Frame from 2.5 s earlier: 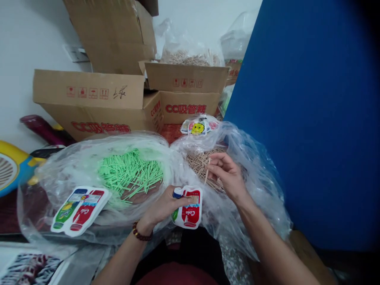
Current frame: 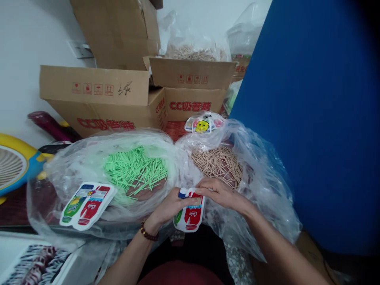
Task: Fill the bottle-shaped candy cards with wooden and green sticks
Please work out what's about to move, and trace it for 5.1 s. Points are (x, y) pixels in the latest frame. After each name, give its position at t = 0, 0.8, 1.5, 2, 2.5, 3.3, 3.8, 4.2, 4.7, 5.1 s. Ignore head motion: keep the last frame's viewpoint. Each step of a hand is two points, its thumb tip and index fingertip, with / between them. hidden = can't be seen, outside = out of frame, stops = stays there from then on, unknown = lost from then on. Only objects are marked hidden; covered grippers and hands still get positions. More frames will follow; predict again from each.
bottle-shaped candy card: (190, 210) (178, 186) stops
bottle-shaped candy card: (88, 204) (88, 204) (88, 204) (85, 204) (77, 203) (62, 201) (54, 203) (47, 203) (123, 236) (125, 240)
bunch of green sticks: hidden hidden hidden hidden (149, 174) (144, 176) (140, 178) (141, 184) (152, 173) (152, 178)
left hand: (199, 202)/(196, 205) (162, 186)/(161, 174) (78, 199)/(73, 198) (80, 195)/(71, 193) unknown

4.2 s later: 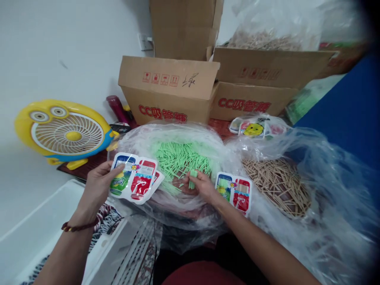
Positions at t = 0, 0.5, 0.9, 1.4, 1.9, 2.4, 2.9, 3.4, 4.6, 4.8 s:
bottle-shaped candy card: (133, 177) (182, 226) (182, 230) (184, 226) (200, 226) (228, 228) (255, 231) (256, 219) (259, 199) (264, 198)
bunch of green sticks: (192, 178) (203, 170) (203, 175) (202, 181) (207, 183) (250, 181) (259, 194) (243, 198) (245, 185) (249, 185)
left hand: (127, 167)/(122, 166) (178, 202)/(175, 206) (179, 206)/(177, 210) (180, 206)/(178, 207) (193, 201)/(190, 205) (214, 203)/(212, 208) (233, 205)/(232, 210) (236, 197)/(234, 197) (250, 191)/(247, 187) (255, 192)/(252, 188)
right hand: (189, 176)/(188, 176) (199, 167)/(197, 167) (201, 185)/(199, 187) (197, 179)/(195, 180) (201, 187)/(201, 190) (246, 175)/(241, 177) (256, 188)/(247, 187) (269, 200)/(254, 183) (261, 181)/(252, 173) (265, 184)/(262, 187)

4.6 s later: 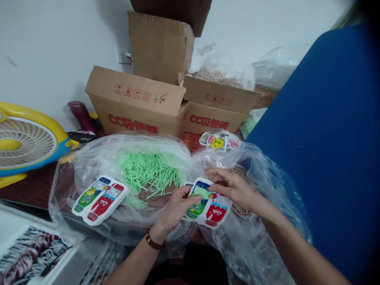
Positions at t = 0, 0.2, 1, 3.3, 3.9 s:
bottle-shaped candy card: (208, 203) (212, 202) (213, 206) (200, 226) (202, 230)
bunch of green sticks: (200, 192) (203, 192) (205, 195) (192, 212) (194, 214)
bunch of wooden sticks: hidden hidden hidden (250, 183) (241, 192)
left hand: (203, 197)/(203, 194) (207, 198)/(206, 195) (210, 204)/(209, 198) (205, 216)/(202, 214) (210, 219)/(205, 218)
right hand: (210, 187)/(205, 181) (214, 190)/(213, 192) (220, 196)/(219, 199) (245, 186)/(240, 181) (237, 192)/(231, 191)

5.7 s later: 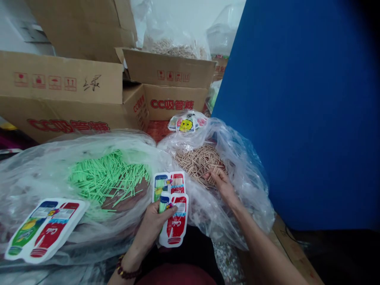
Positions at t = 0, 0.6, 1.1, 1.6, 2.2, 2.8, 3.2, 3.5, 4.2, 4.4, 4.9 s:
bottle-shaped candy card: (173, 219) (188, 218) (187, 219) (186, 207) (185, 199) (184, 198) (182, 201) (179, 202) (177, 213) (180, 216) (187, 223)
bunch of green sticks: (163, 206) (177, 201) (175, 201) (175, 193) (173, 189) (170, 190) (168, 193) (163, 194) (163, 203) (166, 203) (175, 211)
bunch of wooden sticks: (211, 173) (215, 177) (205, 184) (196, 183) (192, 189) (191, 189) (189, 191) (183, 190) (182, 199) (186, 203) (194, 213)
left hand: (177, 207)/(177, 204) (192, 209)/(193, 208) (190, 209)/(192, 205) (192, 199)/(192, 193) (188, 192)/(186, 185) (185, 192)/(182, 182) (188, 195)/(187, 186) (182, 194)/(178, 186) (181, 203)/(181, 195) (185, 207)/(185, 199) (192, 217)/(193, 202)
right hand: (211, 172)/(208, 174) (217, 172)/(216, 170) (206, 179)/(204, 177) (200, 179)/(197, 169) (189, 195)/(188, 187) (188, 199)/(186, 191) (189, 197)/(189, 194) (194, 193)/(194, 195) (211, 177)/(207, 178) (205, 174)/(204, 176) (205, 176)/(201, 165)

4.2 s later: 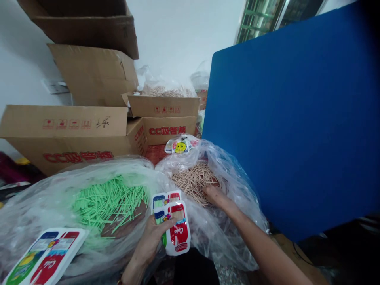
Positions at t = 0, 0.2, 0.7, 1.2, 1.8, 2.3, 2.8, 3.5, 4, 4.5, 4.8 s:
bottle-shaped candy card: (173, 228) (175, 231) (183, 237) (180, 239) (177, 243) (178, 244) (175, 244) (172, 244) stops
bunch of green sticks: (160, 219) (163, 219) (171, 226) (167, 228) (162, 230) (164, 231) (164, 230) (161, 232) (159, 231) stops
bunch of wooden sticks: (178, 215) (180, 218) (188, 227) (185, 228) (182, 230) (183, 233) (180, 233) (178, 234) (179, 233) (178, 233) (176, 232)
single wooden stick: hidden hidden (194, 194) (188, 201) (182, 206) (180, 215) hidden hidden hidden hidden hidden
left hand: (176, 218)/(176, 211) (180, 221)/(180, 214) (186, 230)/(187, 217) unknown
right hand: (206, 193)/(203, 195) (200, 192)/(200, 193) (194, 190)/(192, 180) (190, 200)/(190, 190) (184, 209)/(184, 202) (183, 216)/(183, 225) unknown

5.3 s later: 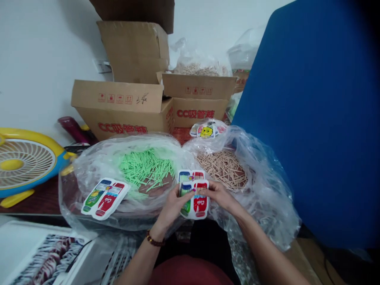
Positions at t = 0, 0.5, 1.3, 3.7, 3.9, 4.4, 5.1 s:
bottle-shaped candy card: (194, 199) (191, 185) (185, 184) stops
bottle-shaped candy card: (105, 198) (105, 198) (105, 198) hidden (82, 194) (107, 203) (138, 230)
bunch of green sticks: (186, 190) (184, 177) hidden (181, 179) stops
bunch of wooden sticks: (201, 191) (198, 178) hidden (194, 179) stops
left hand: (193, 193)/(193, 187) (180, 182)/(177, 173) (99, 195)/(93, 191) unknown
right hand: (200, 192)/(197, 187) (199, 177)/(202, 172) (161, 173)/(159, 174) (150, 176)/(149, 179) (150, 176)/(150, 177) (151, 171)/(152, 170) (161, 183)/(159, 186)

